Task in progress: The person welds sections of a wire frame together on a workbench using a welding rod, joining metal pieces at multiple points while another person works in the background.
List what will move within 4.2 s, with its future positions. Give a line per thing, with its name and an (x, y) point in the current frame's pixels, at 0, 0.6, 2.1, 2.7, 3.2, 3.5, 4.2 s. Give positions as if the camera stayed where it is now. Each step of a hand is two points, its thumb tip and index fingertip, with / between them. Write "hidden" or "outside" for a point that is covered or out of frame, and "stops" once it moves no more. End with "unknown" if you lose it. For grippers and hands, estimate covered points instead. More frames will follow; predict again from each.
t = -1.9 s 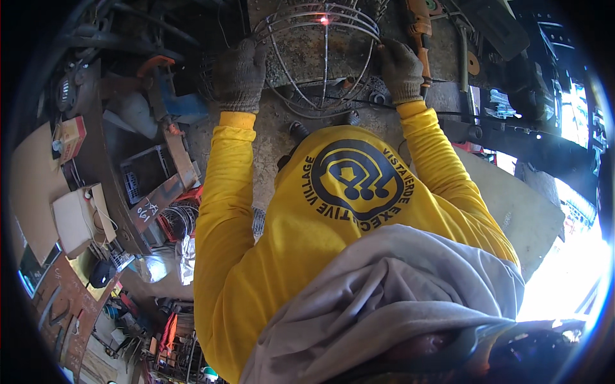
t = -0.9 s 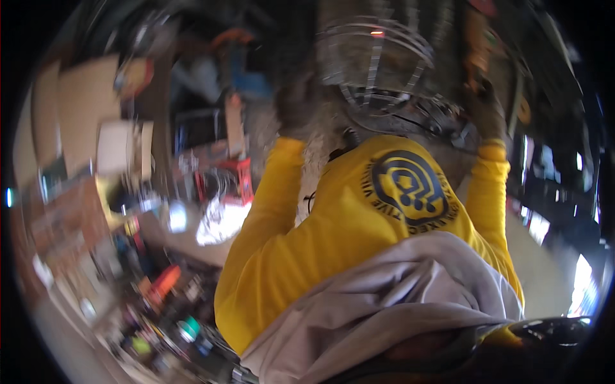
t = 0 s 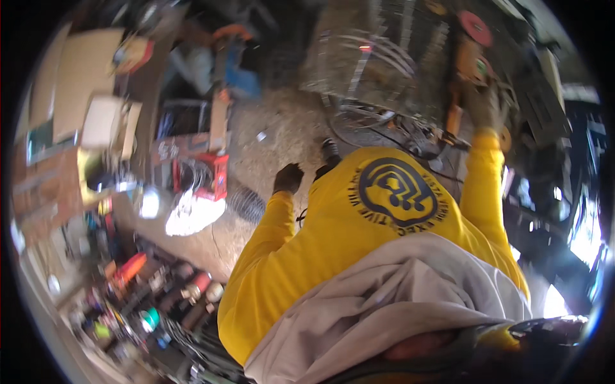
domed wire basket frame: (363, 82) (363, 82) (363, 82) (363, 82) (363, 82) (363, 82) (348, 77)
short metal rod: hidden hidden hidden hidden (421, 97) (389, 86) (374, 68)
left hand: (301, 173)/(298, 172) (295, 168)/(293, 169) (288, 174)/(289, 172) (300, 174)/(303, 170) (369, 144)/(368, 127) (366, 127)/(367, 107) (356, 97)/(361, 74)
right hand: (455, 78)/(470, 75) (443, 54)/(465, 64) (496, 90)/(497, 87) (456, 102)/(457, 102) (413, 111)/(406, 115) (387, 112)/(387, 104) (393, 113)/(407, 83)

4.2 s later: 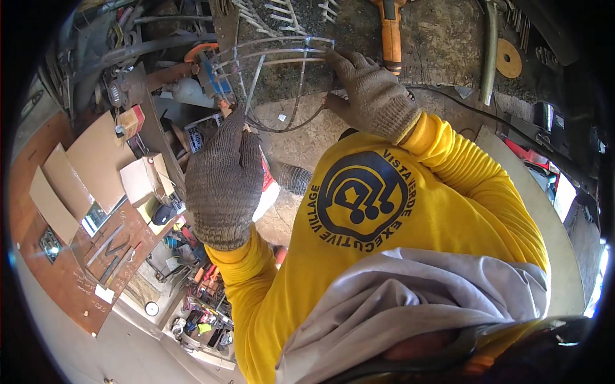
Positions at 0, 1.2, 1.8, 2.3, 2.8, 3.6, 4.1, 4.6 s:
short metal rod: (255, 86) (261, 89) (259, 88) (261, 87) (258, 90) (259, 88) (270, 84) (272, 84)
left hand: (249, 136)/(243, 107) (263, 139)/(251, 114) (258, 138)/(245, 118) (262, 132)/(249, 112) (257, 137)/(245, 113) (261, 137)/(248, 118) (270, 135)/(257, 111) (271, 132)/(259, 109)
right hand: (332, 95)/(333, 51) (335, 108)/(334, 60) (336, 109)/(334, 59) (341, 107)/(335, 56) stops

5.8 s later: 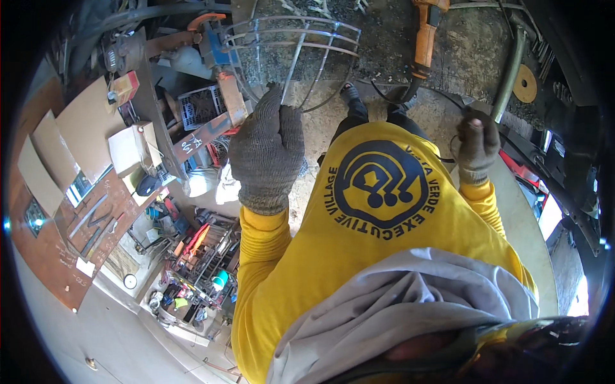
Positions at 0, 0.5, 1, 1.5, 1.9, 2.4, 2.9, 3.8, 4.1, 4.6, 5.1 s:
short metal rod: (293, 65) (294, 68) (289, 61) (294, 58) (295, 50) (279, 53) (261, 52) (253, 53) (251, 54) (249, 56) (246, 57)
welding electrode holder with electrode: hidden hidden (557, 178) (571, 184) (551, 149) (496, 87) (444, 54) (417, 50) (413, 50) (405, 50) (427, 50)
left hand: (288, 109)/(277, 89) (289, 106)/(278, 83) (285, 99)/(271, 80) (293, 85)/(281, 69) (295, 79)/(281, 67) (274, 89)/(262, 73) (257, 88)/(247, 74) (248, 88)/(238, 75) stops
right hand: (466, 120)/(460, 112) (554, 179)/(551, 180) (551, 157)/(552, 167) (568, 194)/(577, 196) (516, 157)/(524, 133) (486, 121)/(470, 85) (452, 81)/(428, 65) (417, 75)/(404, 65) (415, 74)/(401, 64) (409, 75)/(395, 65) (418, 75)/(402, 66)

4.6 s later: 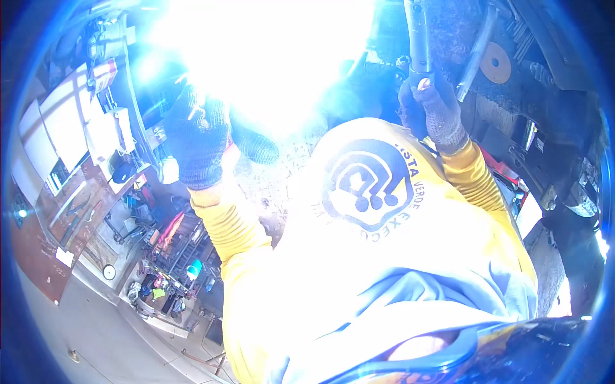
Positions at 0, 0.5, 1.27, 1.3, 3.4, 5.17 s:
welding electrode holder with electrode: (419, 50) (445, 53) (426, 45) (427, 47) (436, 50) (437, 51)
left hand: (218, 84)/(208, 69) (220, 83)/(210, 64) (218, 81)/(210, 66) (218, 82)/(210, 67) (222, 80)/(214, 62) (231, 81)/(222, 61)
right hand: (423, 79)/(403, 66) (431, 81)/(411, 67) (428, 77)/(410, 69) (428, 77)/(409, 68) (426, 85)/(417, 72) (436, 80)/(422, 69)

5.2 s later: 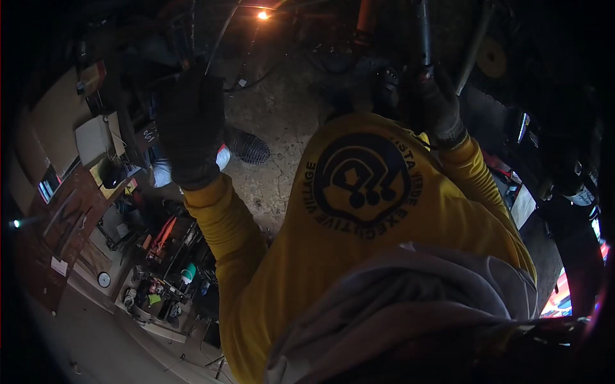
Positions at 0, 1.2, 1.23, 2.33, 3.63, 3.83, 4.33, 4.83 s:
short metal rod: (221, 38) (224, 35) (224, 36) hidden (258, 59) (270, 57) (310, 75) (358, 47)
welding electrode holder with electrode: (424, 43) (432, 44) (430, 44) (412, 46) (561, 184) (567, 185) (558, 173) hidden
left hand: (214, 81)/(205, 61) (213, 79)/(208, 63) (214, 79)/(208, 62) (214, 81)/(206, 66) (242, 94)/(242, 80) (245, 98)/(243, 83) (281, 111)/(279, 91) (340, 89)/(342, 70)
right hand: (424, 72)/(408, 62) (414, 82)/(408, 74) (420, 79)/(408, 72) (417, 72)/(397, 63) (575, 198)/(573, 210) (569, 186)/(567, 197) (559, 186)/(560, 191) (358, 83)/(356, 70)

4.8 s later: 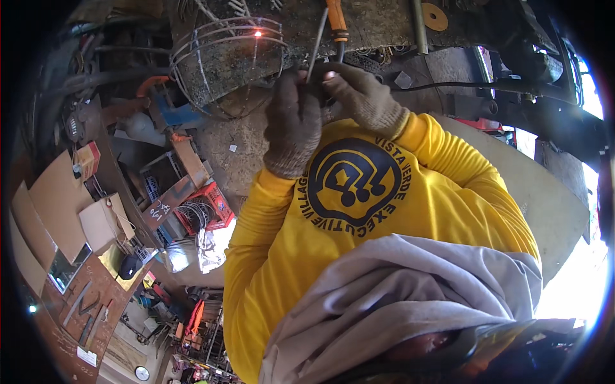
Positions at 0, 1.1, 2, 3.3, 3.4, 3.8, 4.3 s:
domed wire basket frame: (229, 65) (253, 56) (256, 56) (239, 62) stops
short metal rod: (316, 48) (316, 44) (317, 49) (238, 112) (243, 111) (284, 99) (295, 124)
welding electrode holder with electrode: hidden hidden hidden (505, 98) (517, 90) (510, 88) (565, 109)
left hand: (316, 88)/(312, 73) (270, 107)/(266, 93) (278, 102)/(272, 90) (252, 127)/(255, 119) (259, 127)/(263, 119) (291, 131)/(289, 123) (300, 152)/(297, 141)
right hand: (329, 74)/(323, 73) (327, 63)/(325, 61) (324, 65)/(320, 66) (496, 83)/(503, 88) (507, 81)/(513, 94) (501, 76)/(507, 83) (543, 88)/(535, 83)

